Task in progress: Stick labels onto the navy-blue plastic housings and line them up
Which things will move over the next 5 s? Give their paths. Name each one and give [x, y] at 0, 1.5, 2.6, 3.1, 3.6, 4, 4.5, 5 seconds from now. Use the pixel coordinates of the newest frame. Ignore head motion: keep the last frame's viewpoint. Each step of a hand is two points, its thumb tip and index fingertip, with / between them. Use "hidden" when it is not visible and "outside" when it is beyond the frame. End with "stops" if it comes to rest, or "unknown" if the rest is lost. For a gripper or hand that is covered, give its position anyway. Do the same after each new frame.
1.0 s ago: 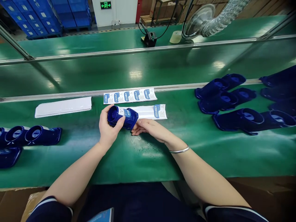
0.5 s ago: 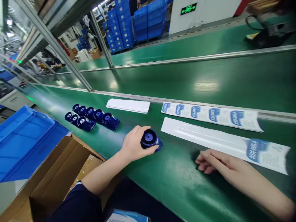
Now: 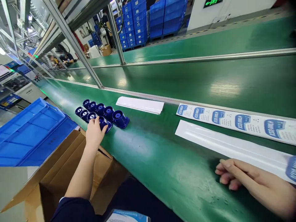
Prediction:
navy-blue plastic housing: [104, 125] [112, 121] stops
white label backing strip: [234, 148] [234, 148] [234, 148] [234, 148] [234, 148] [234, 148] [234, 148] [173, 102]
left hand: [107, 124]/[100, 116] outside outside [267, 121]/outside [223, 66]/[219, 63] [237, 150]/[260, 134] [263, 168]/[276, 139] [195, 113]/[208, 98]
right hand: [222, 162]/[219, 171] [289, 206]/[258, 198] outside outside outside unknown

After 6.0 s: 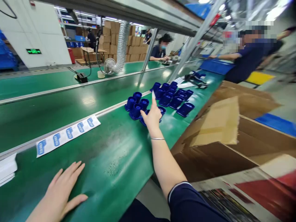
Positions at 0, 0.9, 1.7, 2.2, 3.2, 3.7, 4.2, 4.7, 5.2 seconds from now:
navy-blue plastic housing: [147, 117] [61, 171] [77, 174] [81, 172] [84, 172] stops
blue and white label: [154, 96] [46, 182] [88, 164] [87, 172] [89, 170] [88, 170] [89, 170] stops
left hand: [85, 191]/[85, 164] [51, 166]/[57, 156] [69, 173]/[73, 163] [74, 175]/[70, 162] [73, 176]/[71, 163] [73, 175]/[71, 163] [73, 176]/[72, 164] [82, 180]/[71, 163] [83, 180]/[70, 164]
right hand: [141, 110]/[154, 99] [58, 197]/[57, 180] [83, 162]/[92, 158] [81, 176]/[89, 170] stops

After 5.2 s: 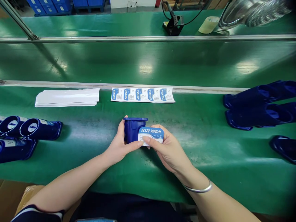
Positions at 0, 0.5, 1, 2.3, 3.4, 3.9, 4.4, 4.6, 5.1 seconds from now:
navy-blue plastic housing: [136, 131] [135, 131] [135, 131] [132, 129] [136, 137] [142, 139] [146, 143] [144, 142] [146, 137]
blue and white label: [151, 136] [150, 136] [150, 136] [149, 135] [139, 144] [138, 141] [143, 147] [141, 144] [143, 139]
left hand: [142, 141]/[128, 116] [142, 141]/[128, 117] [141, 137]/[128, 116] [140, 136]/[134, 125] [133, 145]/[136, 125] [133, 127]/[153, 144] [145, 145]/[149, 141] [148, 160]/[146, 142] [149, 155]/[148, 132]
right hand: [144, 137]/[148, 134] [144, 136]/[148, 134] [144, 136]/[147, 133] [153, 136]/[158, 139] [149, 133]/[149, 136] [161, 126]/[144, 117] [161, 135]/[150, 119] [156, 135]/[153, 118] [159, 126]/[151, 117]

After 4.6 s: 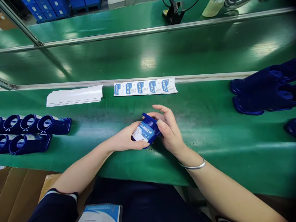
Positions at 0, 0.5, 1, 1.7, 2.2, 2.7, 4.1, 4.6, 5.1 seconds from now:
navy-blue plastic housing: [147, 130] [149, 126] [147, 127] [144, 130] [140, 134] [142, 131] [142, 130] [145, 129] [148, 130]
blue and white label: [143, 133] [145, 128] [143, 130] [142, 133] [137, 137] [139, 132] [139, 132] [142, 131] [144, 130]
left hand: [151, 146]/[149, 131] [151, 141]/[150, 122] [137, 121]/[144, 120] [145, 126]/[147, 118] [139, 120]/[143, 122] [150, 135]/[146, 119] [154, 143]/[145, 123] [155, 144]/[150, 129] [158, 153]/[151, 121]
right hand: [157, 122]/[154, 108] [160, 115]/[153, 108] [160, 123]/[149, 111] [158, 126]/[149, 113] [153, 138]/[147, 117] [153, 131]/[149, 114] [151, 129]/[145, 117] [152, 118]/[146, 115] [154, 115]/[147, 116]

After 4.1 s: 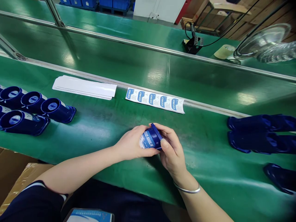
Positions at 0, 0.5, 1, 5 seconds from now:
navy-blue plastic housing: [150, 138] [152, 138] [153, 139] [60, 135]
left hand: [160, 154]/[152, 132] [161, 155]/[157, 139] [163, 165]/[159, 132] unknown
right hand: [161, 140]/[156, 127] [164, 130]/[156, 125] [168, 127]/[157, 126] [35, 205]/[41, 200]

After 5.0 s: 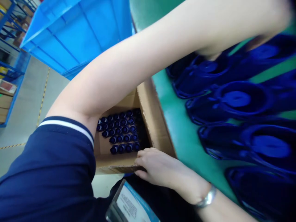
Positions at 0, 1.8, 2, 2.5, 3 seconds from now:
navy-blue plastic housing: hidden [216, 29] [210, 37] [221, 37] [112, 91]
right hand: [137, 172]/[139, 170] [130, 165]/[133, 157] [131, 167]/[134, 159] [134, 167]/[137, 167] [139, 169]/[141, 173]

